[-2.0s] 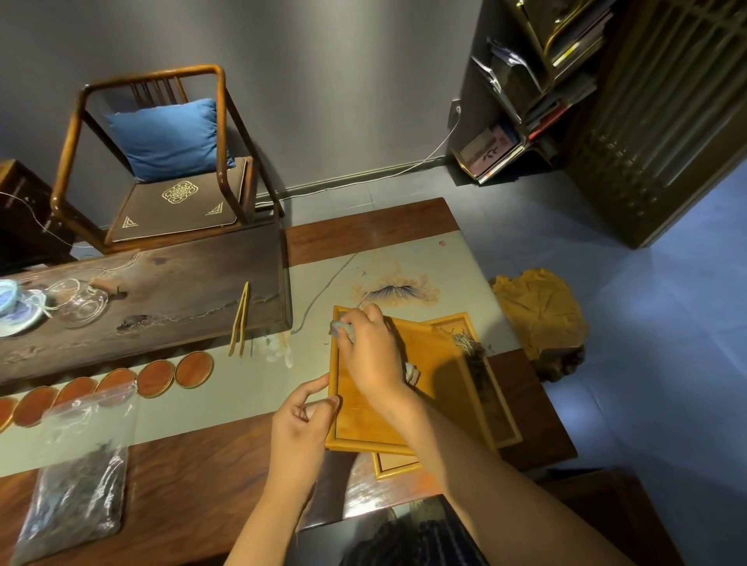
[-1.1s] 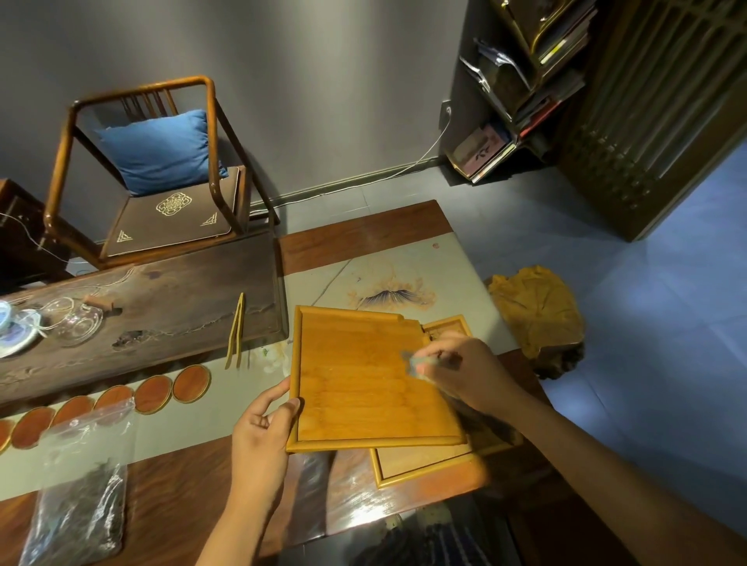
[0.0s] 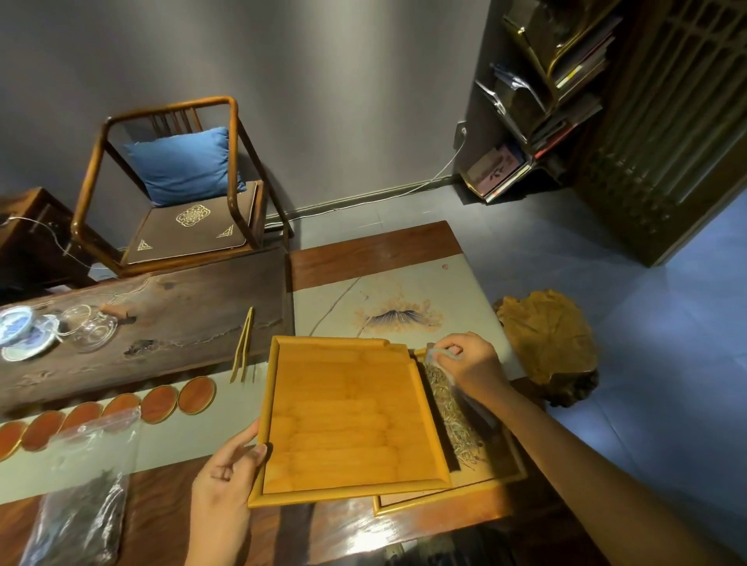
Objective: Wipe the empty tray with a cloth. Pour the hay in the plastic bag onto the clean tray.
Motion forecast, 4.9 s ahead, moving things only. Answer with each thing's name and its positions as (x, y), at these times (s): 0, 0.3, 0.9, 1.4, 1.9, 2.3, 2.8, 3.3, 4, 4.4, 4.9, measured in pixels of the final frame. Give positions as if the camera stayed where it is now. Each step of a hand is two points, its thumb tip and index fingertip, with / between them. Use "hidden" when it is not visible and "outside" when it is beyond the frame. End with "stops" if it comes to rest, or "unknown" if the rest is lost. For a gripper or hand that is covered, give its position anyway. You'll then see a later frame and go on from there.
square bamboo tray: (347, 418) (319, 398) (230, 390) (230, 402) (207, 410) (200, 436) (243, 463) (246, 463) (250, 457) stops
grey-blue cloth: (446, 364) (444, 342) (320, 323) (325, 332) (346, 332) stops
clear plastic zip bag: (84, 496) (84, 496) (84, 496) (84, 496) (84, 496) (84, 496) (84, 496) (84, 496) (91, 494) (76, 506) (55, 504)
dark dried hay strands: (79, 519) (79, 519) (79, 519) (79, 519) (79, 519) (79, 519) (79, 519) (79, 519) (89, 525) (74, 531) (49, 534)
left hand: (260, 450)/(266, 424) (231, 438)/(233, 414) (131, 462)/(124, 441) (133, 473)/(123, 451) (104, 473)/(100, 455) (94, 483)/(96, 467) (155, 512)/(159, 487) (152, 508)/(161, 486) (62, 500)/(35, 488) (46, 509)/(39, 486) (10, 515)/(3, 493)
right hand: (439, 352)/(438, 352) (432, 314)/(425, 313) (322, 323)/(320, 330) (323, 321)/(316, 320) (265, 361)/(263, 363) (259, 411)/(256, 402) (293, 444)/(288, 442) (292, 439)/(298, 433) (115, 442)/(137, 429) (100, 426)/(101, 441) (75, 446)/(69, 452)

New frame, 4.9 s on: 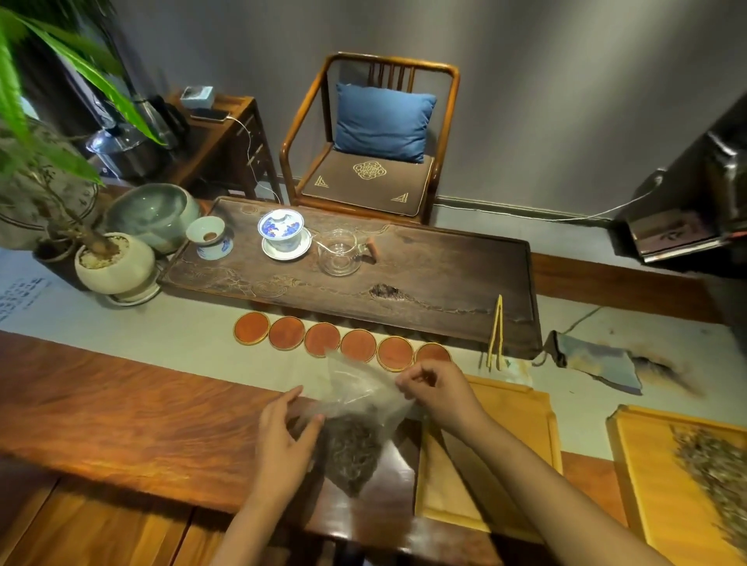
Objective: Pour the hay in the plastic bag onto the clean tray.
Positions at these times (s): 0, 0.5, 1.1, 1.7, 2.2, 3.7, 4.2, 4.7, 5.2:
clear plastic zip bag: (354, 422) (379, 423) (375, 437) (384, 443) (384, 434) (419, 417) (443, 416) (478, 442) (488, 477)
dark dried hay strands: (350, 449) (374, 468) (373, 482) (381, 470) (387, 459) (419, 431) (420, 442) (473, 507) (483, 538)
left hand: (317, 415)/(307, 389) (399, 382)/(403, 407) (387, 406)/(390, 433) (382, 418)/(368, 445) (365, 400)/(353, 423) (449, 476)/(404, 363) (476, 469)/(406, 356) (535, 486)/(441, 362) (474, 481)/(472, 471)
right hand: (397, 379)/(394, 383) (406, 401)/(410, 405) (397, 417)/(402, 437) (392, 417)/(408, 417) (395, 405)/(412, 431) (449, 406)/(459, 433) (433, 526)/(447, 453) (439, 509)/(457, 456) (492, 529)/(467, 487)

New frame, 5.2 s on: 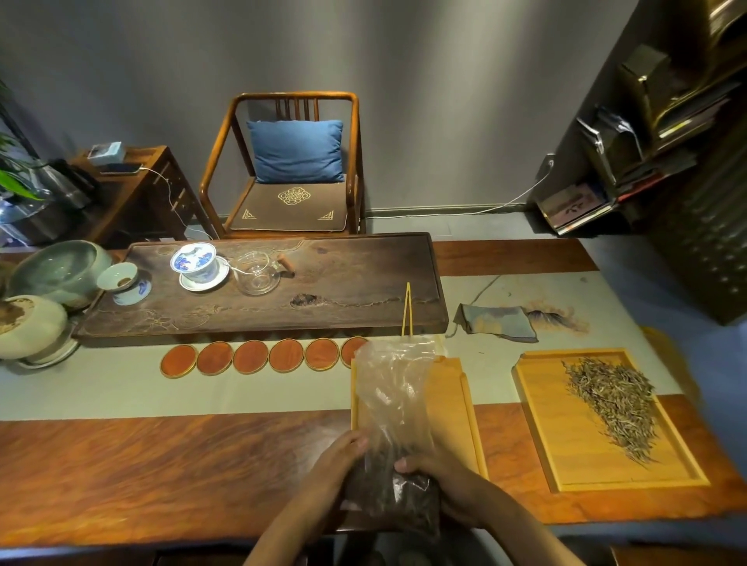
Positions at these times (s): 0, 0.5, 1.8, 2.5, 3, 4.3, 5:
clear plastic zip bag: (396, 434) (395, 435) (409, 437) (406, 452) (412, 446) (407, 432) (402, 448)
dark dried hay strands: (397, 488) (403, 477) (407, 425) (401, 414) stops
left hand: (374, 437)/(383, 434) (387, 454)/(382, 447) (381, 420)/(381, 432) (367, 409)/(372, 429) (378, 432)/(375, 441) (357, 397)/(362, 386) (354, 409)/(358, 399)
right hand: (392, 472)/(379, 448) (419, 443)/(407, 451) (446, 420)/(448, 453) (438, 412)/(441, 430) (445, 407)/(446, 426) (459, 387)/(450, 396) (457, 398)/(451, 406)

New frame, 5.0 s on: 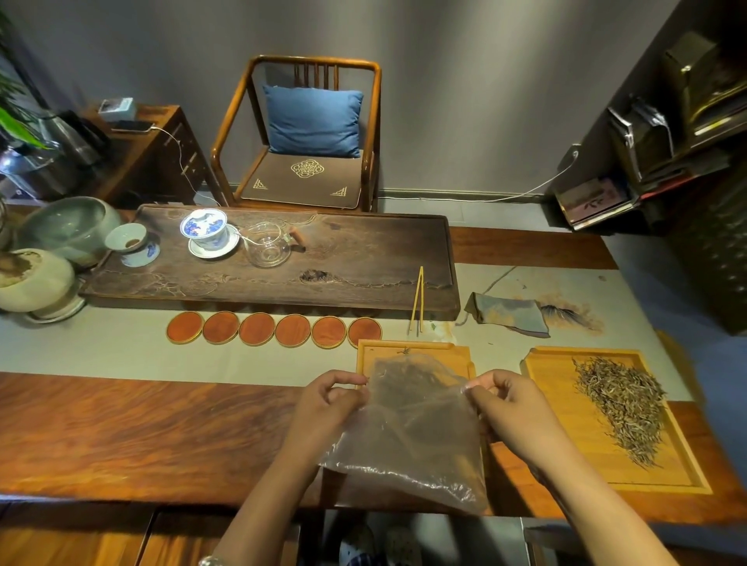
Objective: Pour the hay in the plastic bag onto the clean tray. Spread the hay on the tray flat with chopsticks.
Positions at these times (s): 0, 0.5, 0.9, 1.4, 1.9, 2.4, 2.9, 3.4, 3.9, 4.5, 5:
square bamboo tray: (414, 403) (414, 403) (414, 403) (414, 403) (415, 407) (429, 425) stops
clear plastic zip bag: (409, 434) (311, 391) (274, 410) stops
dark dried hay strands: (411, 394) (411, 394) (411, 394) (411, 394) (409, 404) (423, 424) (425, 420) (425, 420) (425, 420) (416, 416) (417, 421)
bamboo chopsticks (tongs): (418, 300) (418, 300) (418, 300) (418, 300) (418, 300) (418, 300) (418, 300) (416, 304) (429, 328) (428, 420) (425, 453)
left hand: (362, 391)/(367, 382) (259, 397)/(264, 379) (234, 414)/(233, 395) (327, 408)/(338, 389) (353, 416)/(360, 405) (366, 437)/(371, 424) (366, 427)/(368, 413) (368, 434)/(374, 419) stops
right hand: (470, 389)/(463, 397) (361, 366)/(354, 373) (314, 386)/(314, 387) (464, 395)/(466, 388) (478, 416)/(479, 421) (493, 430)/(494, 435) (458, 318)/(456, 311) (423, 302)/(414, 292) (441, 342)/(442, 331) (435, 436)/(441, 426) (433, 474)/(438, 461)

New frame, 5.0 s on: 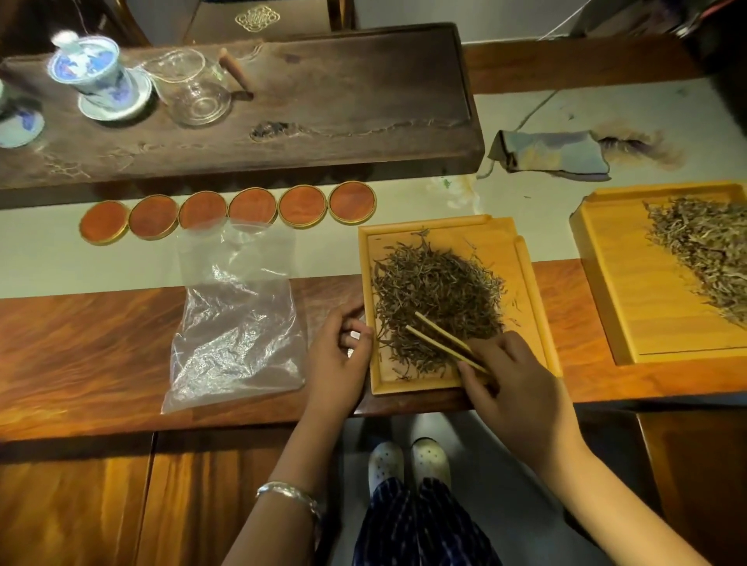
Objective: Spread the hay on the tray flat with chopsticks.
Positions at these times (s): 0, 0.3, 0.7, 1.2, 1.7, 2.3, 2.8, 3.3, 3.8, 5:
dark dried hay strands: (435, 303) (435, 306) (434, 304) (428, 299) (429, 296) (428, 296) (431, 298) (432, 300) (431, 298) (417, 298)
bamboo chopsticks (tongs): (449, 342) (445, 353) (447, 347) (432, 295) (422, 295) (421, 295) (444, 350) (436, 368) (413, 317) (409, 257)
right hand: (463, 366)/(468, 349) (460, 373)/(463, 358) (460, 370)/(465, 352) (445, 313)/(453, 300) (436, 315)/(443, 303) (435, 312)/(443, 304) (461, 372)/(463, 353) (457, 396)/(458, 370) (431, 338)/(434, 323) (423, 269)/(432, 262)

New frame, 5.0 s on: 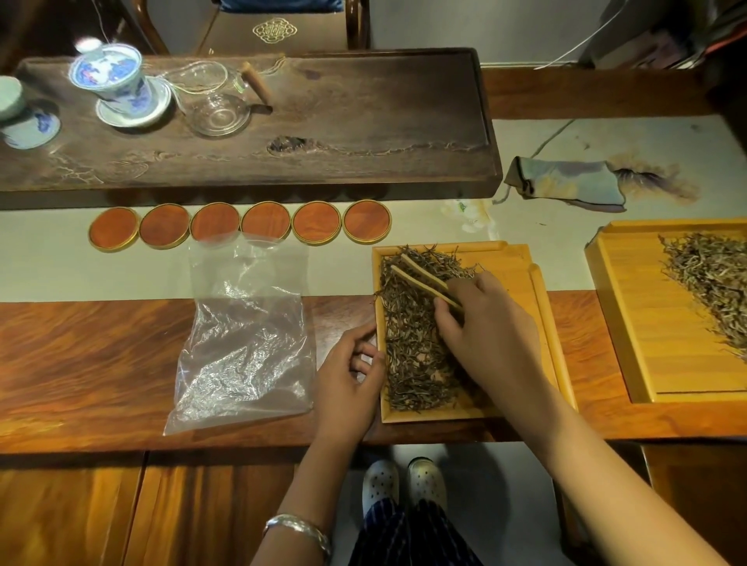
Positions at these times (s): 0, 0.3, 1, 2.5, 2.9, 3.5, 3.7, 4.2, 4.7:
dark dried hay strands: (432, 324) (435, 324) (439, 327) (450, 327) stops
bamboo chopsticks (tongs): (426, 282) (415, 305) (478, 282) (507, 289) (507, 285) (498, 369) (517, 374) (500, 357) (492, 345)
right hand: (440, 296)/(449, 289) (429, 320)/(435, 312) (488, 294)/(495, 292) (517, 309)/(524, 297) (519, 302)/(525, 293) (517, 402)/(515, 374) (538, 409)/(537, 382) (515, 386)/(519, 366) (505, 370)/(508, 353)

